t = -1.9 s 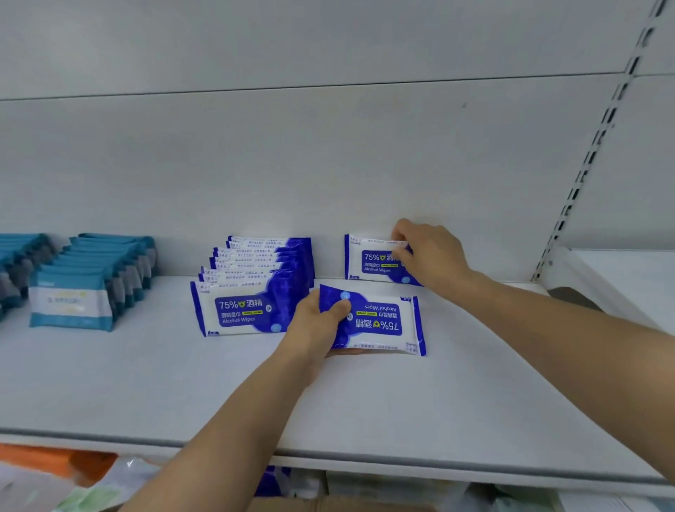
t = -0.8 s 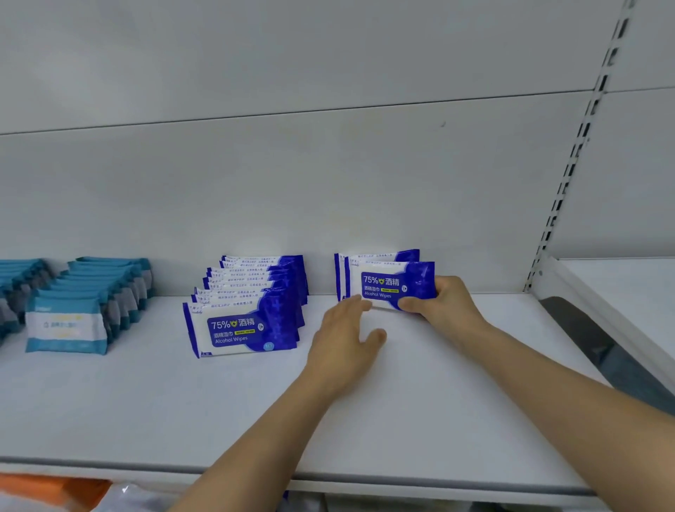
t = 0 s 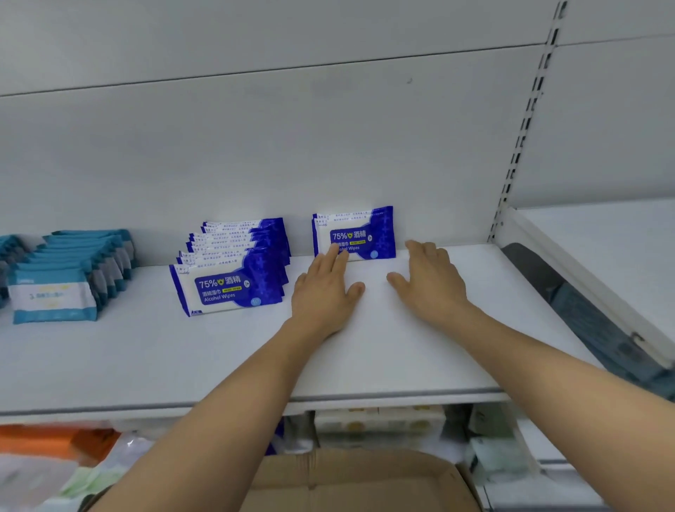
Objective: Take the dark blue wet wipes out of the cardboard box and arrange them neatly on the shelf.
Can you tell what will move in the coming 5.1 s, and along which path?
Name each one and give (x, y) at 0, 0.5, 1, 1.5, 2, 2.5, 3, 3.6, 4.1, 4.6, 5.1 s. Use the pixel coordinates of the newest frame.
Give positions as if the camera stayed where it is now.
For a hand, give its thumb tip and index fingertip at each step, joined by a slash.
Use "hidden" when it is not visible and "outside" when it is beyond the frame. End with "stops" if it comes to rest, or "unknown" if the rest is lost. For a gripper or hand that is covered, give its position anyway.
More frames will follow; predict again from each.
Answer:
dark blue wet wipes pack: hidden outside outside outside outside outside (385, 313) (355, 245) (354, 235) stops
dark blue wet wipes pack: hidden outside outside outside outside outside (257, 380) (306, 317) (328, 284) (356, 275) (357, 280)
left hand: (360, 281)/(344, 247) (380, 495)/(374, 438) outside outside outside outside/(262, 495) (278, 343)/(274, 332) (305, 313)/(304, 300) (336, 295)/(327, 274) (348, 306)/(337, 281) (354, 312)/(345, 282)
right hand: (393, 274)/(409, 246) (446, 464)/(442, 432) outside outside outside outside/(378, 511) (402, 303)/(408, 286) (366, 251)/(372, 242) (340, 283)/(345, 286) (363, 274)/(366, 259) (357, 285)/(373, 263)

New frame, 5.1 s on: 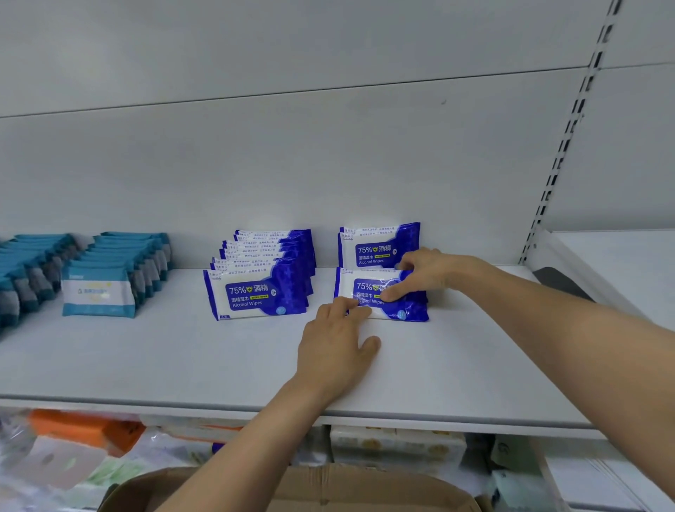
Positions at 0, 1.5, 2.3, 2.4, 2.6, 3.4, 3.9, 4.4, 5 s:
dark blue wet wipes pack: (381, 295) (377, 261) (376, 269) (376, 269) (376, 269) (376, 269) (376, 269) (376, 269) hidden
dark blue wet wipes pack: outside outside outside outside outside outside outside (382, 453) (384, 275)
dark blue wet wipes pack: outside outside outside outside outside outside outside (303, 475) (337, 325)
left hand: (377, 327)/(370, 296) (379, 306)/(361, 275) outside outside outside outside outside (317, 477)/(317, 464) (336, 322)/(336, 319)
right hand: (381, 300)/(398, 279) (387, 266)/(384, 228) outside outside outside outside outside (392, 473)/(397, 459) (395, 288)/(398, 281)

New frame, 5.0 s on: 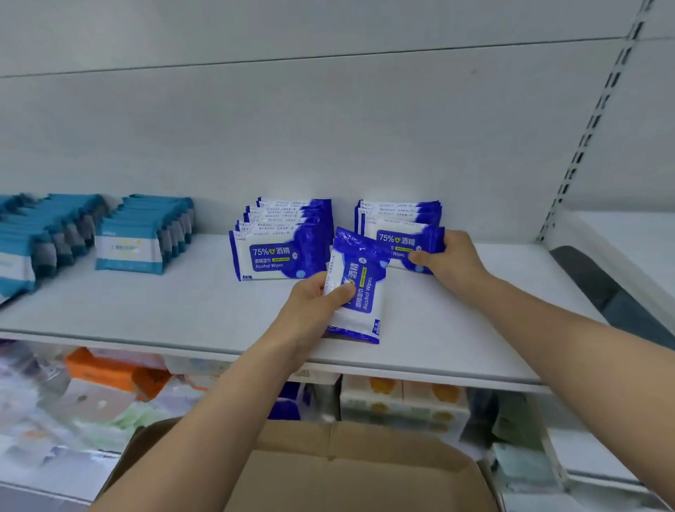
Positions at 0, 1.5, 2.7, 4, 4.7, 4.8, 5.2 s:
dark blue wet wipes pack: (402, 245) (395, 216) hidden hidden hidden hidden hidden
dark blue wet wipes pack: (356, 285) (397, 252) (396, 241) stops
left hand: (356, 282)/(355, 280) (368, 239)/(362, 224) (398, 288)/(386, 253) outside outside outside outside
right hand: (412, 257)/(415, 251) (411, 259)/(417, 247) (430, 268)/(453, 249) outside outside outside outside

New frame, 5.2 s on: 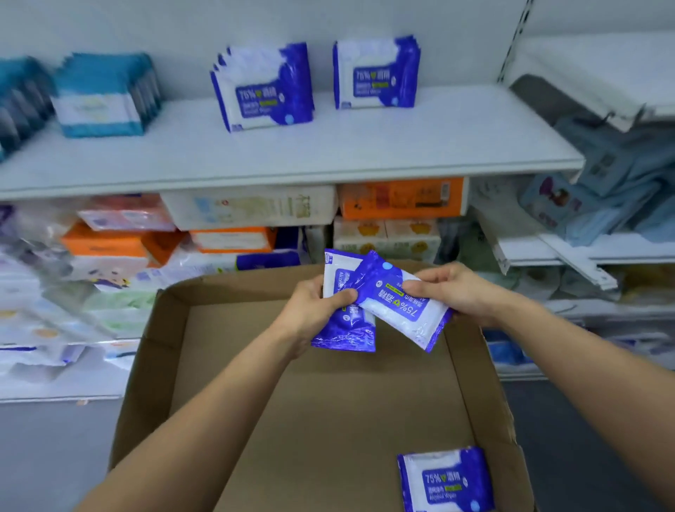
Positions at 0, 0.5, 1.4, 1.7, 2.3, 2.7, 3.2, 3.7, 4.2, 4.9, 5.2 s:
dark blue wet wipes pack: (401, 301) (382, 195) (375, 87) (373, 88) (373, 79) stops
dark blue wet wipes pack: (346, 303) (317, 191) (310, 129) (325, 129) (370, 106) (361, 98) (365, 87) (367, 117) stops
dark blue wet wipes pack: (445, 481) (445, 481) (445, 481) (445, 481) (445, 481) (445, 481) (445, 481) (445, 481) (445, 481) (447, 479) (447, 444)
left hand: (355, 293)/(355, 291) (317, 163)/(321, 168) (308, 105)/(310, 99) (326, 102)/(329, 99) (354, 109)/(337, 95) (376, 117)/(361, 92) (375, 126)/(364, 98) (375, 199)/(371, 168) (408, 432)/(406, 410) (424, 488)/(418, 465) (432, 500)/(414, 467)
right hand: (403, 287)/(403, 299) (388, 148)/(389, 149) (385, 94)/(393, 95) (390, 95)/(408, 91) (379, 98)/(386, 89) (383, 97)/(368, 59) (385, 99)/(372, 54) (427, 222)/(417, 209) (459, 463)/(437, 434) (454, 468)/(451, 454) (457, 437)/(459, 426)

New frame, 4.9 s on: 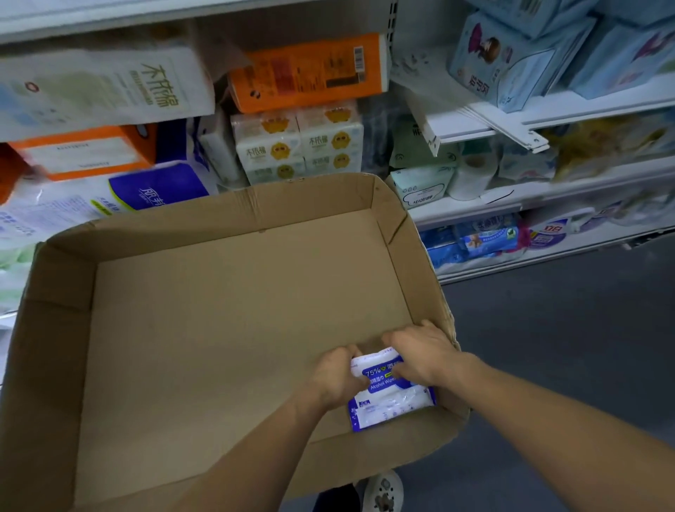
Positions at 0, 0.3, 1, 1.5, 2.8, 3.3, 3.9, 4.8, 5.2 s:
dark blue wet wipes pack: (388, 374) (385, 341) (351, 259) outside outside outside hidden hidden hidden
dark blue wet wipes pack: (392, 406) (393, 396) (274, 293) (93, 14) outside outside outside outside outside
left hand: (367, 387)/(360, 368) (375, 396)/(357, 371) (253, 281)/(271, 274) (55, 21)/outside outside outside outside outside outside
right hand: (394, 362)/(391, 350) (395, 333)/(397, 322) (363, 249)/(376, 251) outside outside outside outside outside outside

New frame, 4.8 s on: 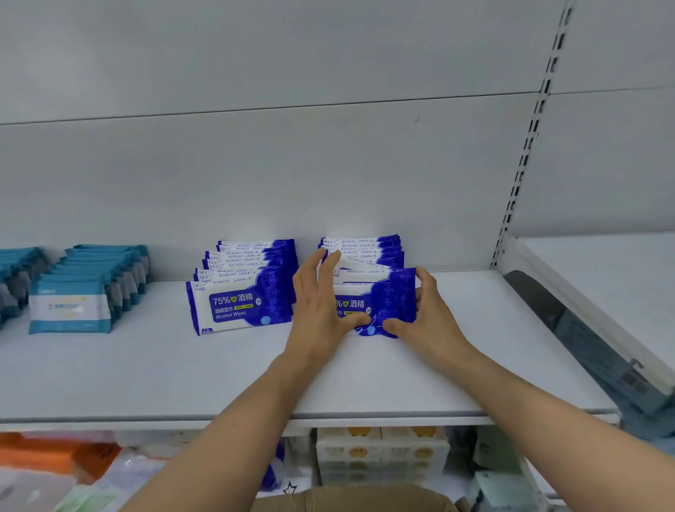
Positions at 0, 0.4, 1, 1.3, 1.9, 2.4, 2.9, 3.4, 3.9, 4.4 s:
row of dark blue wet wipes packs: (243, 288) (243, 288) (243, 288) (243, 288) (243, 288) (248, 282) (251, 282) (274, 282) (283, 280) (283, 280)
left hand: (366, 315)/(337, 253) (354, 310)/(359, 261) (367, 306)/(348, 242) (369, 299)/(331, 239) (329, 314)/(317, 252) (248, 319)/(199, 253) (246, 318)/(214, 252) (265, 318)/(254, 254) (280, 306)/(265, 250) (282, 321)/(269, 255)
right hand: (384, 321)/(404, 272) (383, 313)/(411, 262) (366, 315)/(412, 253) (374, 307)/(399, 264) (356, 309)/(361, 263) (352, 298)/(367, 249) (351, 298)/(416, 235) (353, 295)/(415, 241) (349, 296)/(407, 241) (348, 302)/(370, 242)

